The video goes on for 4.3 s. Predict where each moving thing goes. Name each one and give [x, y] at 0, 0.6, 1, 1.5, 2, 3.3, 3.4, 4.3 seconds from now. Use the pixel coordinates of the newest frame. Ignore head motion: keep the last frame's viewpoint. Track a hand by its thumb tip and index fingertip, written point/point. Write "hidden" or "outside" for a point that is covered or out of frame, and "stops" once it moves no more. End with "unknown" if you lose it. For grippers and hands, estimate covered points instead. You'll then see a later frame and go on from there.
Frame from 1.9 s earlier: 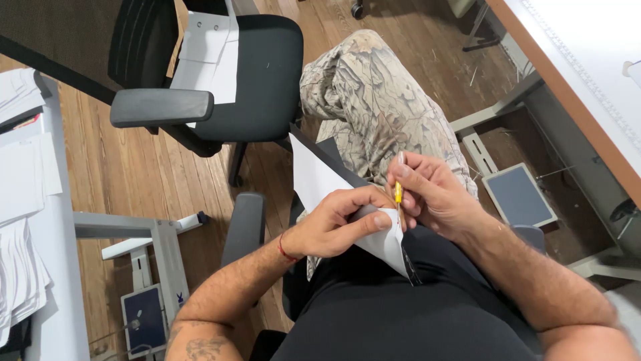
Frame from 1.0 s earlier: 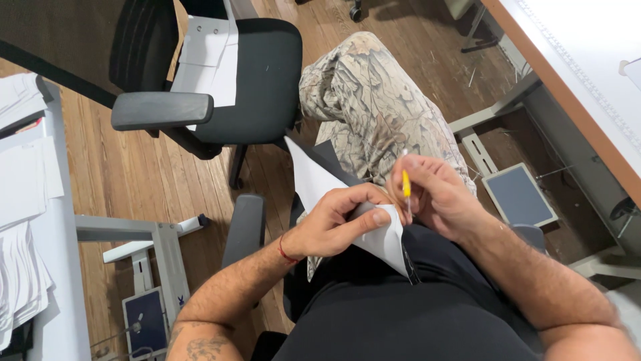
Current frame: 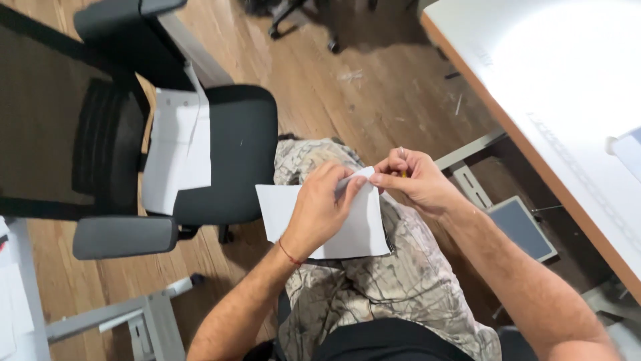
white and black fabric piece: [335, 223] [344, 207] [336, 190] [328, 143] [305, 117] [313, 142] [312, 143] [317, 145]
yellow seam ripper: [404, 171] [397, 165] [403, 156] [395, 142] [399, 149] [406, 148] [407, 133] [381, 161]
left hand: [363, 179]/[354, 182] [360, 180]/[357, 160] [355, 201]/[285, 176] [310, 131]/[296, 110] [359, 138]/[360, 120] [355, 167]/[357, 147] stops
right hand: [371, 180]/[402, 170] [369, 182]/[394, 161] [384, 164]/[408, 156] [375, 147]/[401, 141] [372, 151]/[398, 148] [400, 125]/[401, 146] [419, 111]/[401, 126] [392, 153]/[384, 156]

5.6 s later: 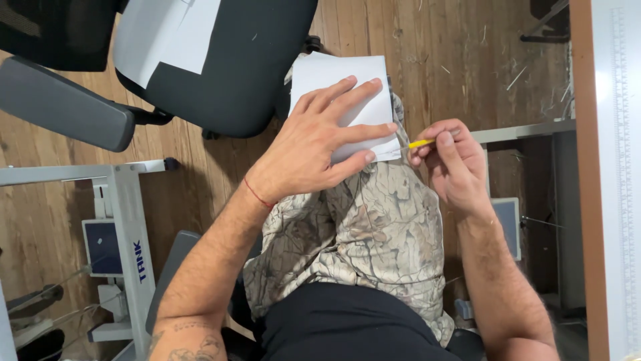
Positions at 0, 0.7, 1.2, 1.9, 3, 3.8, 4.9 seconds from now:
white and black fabric piece: [344, 105] [343, 106] [344, 107] [345, 108] [327, 132] [343, 166] outside
yellow seam ripper: [421, 143] [418, 148] [414, 145] [411, 141] [436, 152] [425, 157] [605, 169]
left hand: [371, 153]/[395, 131] [370, 161]/[394, 128] [372, 161]/[393, 129] [375, 161]/[395, 129] [391, 143]/[402, 102] [385, 172]/[363, 142] outside
right hand: [442, 136]/[429, 137] [439, 143]/[428, 142] [432, 139]/[420, 138] [427, 131]/[415, 134] [401, 146]/[430, 150] [389, 162]/[420, 165] outside/[616, 149]

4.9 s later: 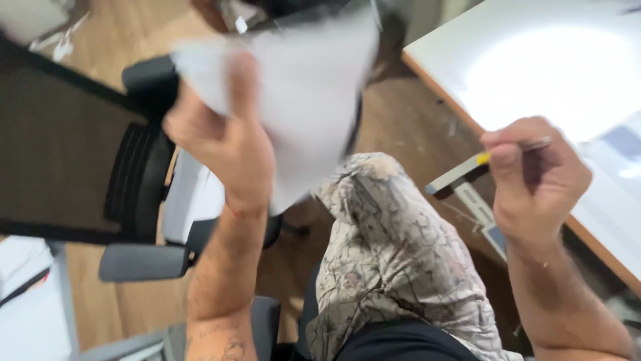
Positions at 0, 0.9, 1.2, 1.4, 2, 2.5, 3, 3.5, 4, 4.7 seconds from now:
white and black fabric piece: [295, 105] [527, 216] [549, 222] [551, 219] [548, 240] [556, 242] [558, 231] [549, 238] [561, 248] [572, 256]
yellow seam ripper: [486, 157] [557, 187] [614, 178] [604, 166] [558, 195] [556, 200] [633, 231] [567, 237] [578, 251] [575, 255]
left hand: [239, 57]/[240, 53] [527, 179]/[509, 192] [544, 183]/[523, 192] [555, 188]/[534, 199] [534, 227]/[522, 206] [531, 230]/[543, 228] [535, 225]/[537, 200] [534, 231]/[532, 206] [547, 243]/[550, 219] [558, 251]/[562, 228]
right hand: [500, 146]/[490, 142] [553, 190]/[567, 186] [612, 191]/[620, 182] [595, 199]/[584, 177] [551, 210]/[550, 212] [546, 219]/[548, 216] [638, 243]/outside [570, 248]/[579, 234] [582, 264]/[586, 248] [582, 263]/[578, 252]

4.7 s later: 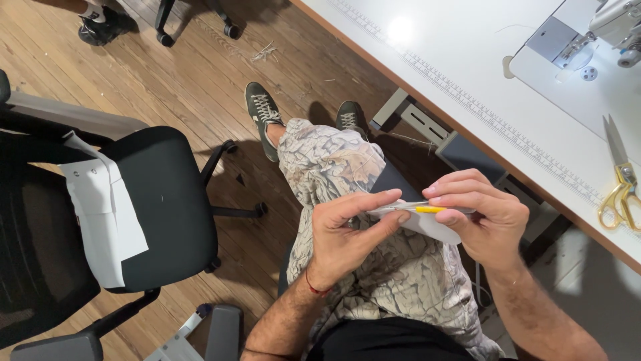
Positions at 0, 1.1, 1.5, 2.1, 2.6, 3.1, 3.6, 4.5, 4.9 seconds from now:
white and black fabric piece: [416, 219] [417, 215] [416, 216] [411, 217] [410, 211] [419, 205] [414, 195] [397, 202] [399, 207]
yellow seam ripper: [430, 210] [440, 208] [435, 208] [424, 203] [424, 190] [489, 144] [411, 160] [392, 167] [385, 170]
left hand: [405, 217]/[398, 195] [403, 207]/[377, 179] [401, 209]/[377, 184] [405, 209]/[376, 182] [398, 203]/[368, 174] [393, 188]/[365, 166] [405, 180]/[372, 151] [396, 191]/[350, 170] [387, 193]/[342, 174]
right hand: [435, 215]/[433, 204] [443, 211]/[447, 203] [439, 211]/[443, 203] [432, 213]/[421, 201] [440, 200]/[421, 188] [502, 145]/[505, 141] [411, 171]/[409, 169] [391, 177]/[394, 181] [388, 176]/[387, 181]

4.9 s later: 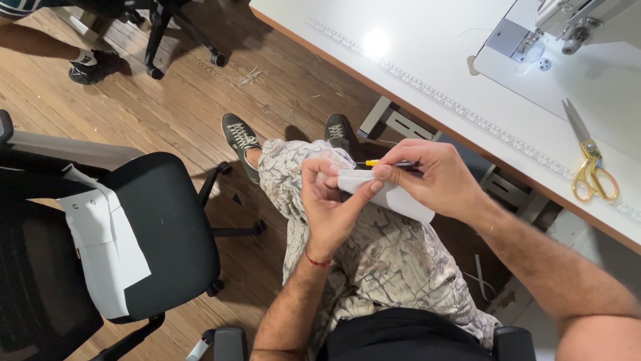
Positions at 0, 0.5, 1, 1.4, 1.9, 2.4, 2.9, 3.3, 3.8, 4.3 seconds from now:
white and black fabric piece: [391, 196] [370, 203] [371, 207] [371, 207] [371, 209] [370, 209] [370, 208] [369, 207] [366, 207] [406, 162]
yellow seam ripper: [374, 162] [377, 169] [388, 175] [382, 182] [384, 188] [382, 189] [379, 185] [372, 186] [371, 182] [448, 122]
left hand: [378, 184]/[335, 171] [341, 186]/[302, 190] [347, 195]/[310, 194] [347, 196]/[312, 196] [348, 198]/[313, 200] [348, 198]/[313, 198] [348, 195]/[312, 197] [348, 193]/[312, 198] [345, 192]/[309, 198] [378, 163]/[335, 143]
right hand: [377, 167]/[377, 172] [392, 173]/[380, 162] [403, 169]/[390, 170] [394, 179]/[385, 180] [395, 190]/[387, 188] [394, 191]/[388, 191] [390, 187]/[384, 187] [381, 187]/[373, 186] [377, 182]/[366, 175] [458, 148]/[463, 118]

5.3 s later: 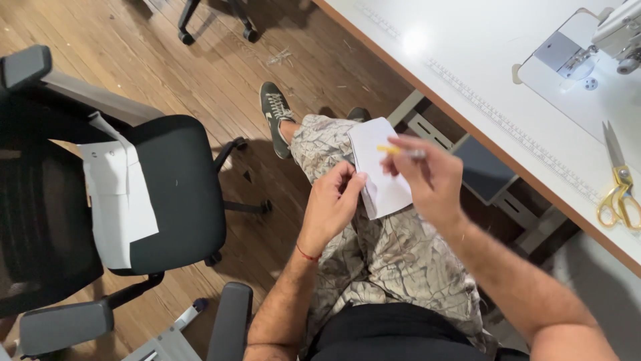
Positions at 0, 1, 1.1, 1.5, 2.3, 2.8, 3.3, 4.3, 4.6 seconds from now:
white and black fabric piece: [379, 168] [399, 155] [401, 155] [403, 156] [411, 156] [417, 158] stops
yellow seam ripper: [391, 149] [409, 127] [411, 122] [433, 196] [424, 203] [420, 198] stops
left hand: [362, 175]/[359, 187] [395, 166]/[398, 181] [395, 165]/[398, 181] [394, 162]/[397, 175] [401, 171]/[405, 183] [406, 184]/[404, 183] stops
right hand: [394, 154]/[387, 139] [399, 148]/[407, 129] [401, 146]/[409, 124] [431, 206]/[438, 198] [422, 210]/[430, 205] [419, 204]/[421, 196] [416, 205]/[419, 199] stops

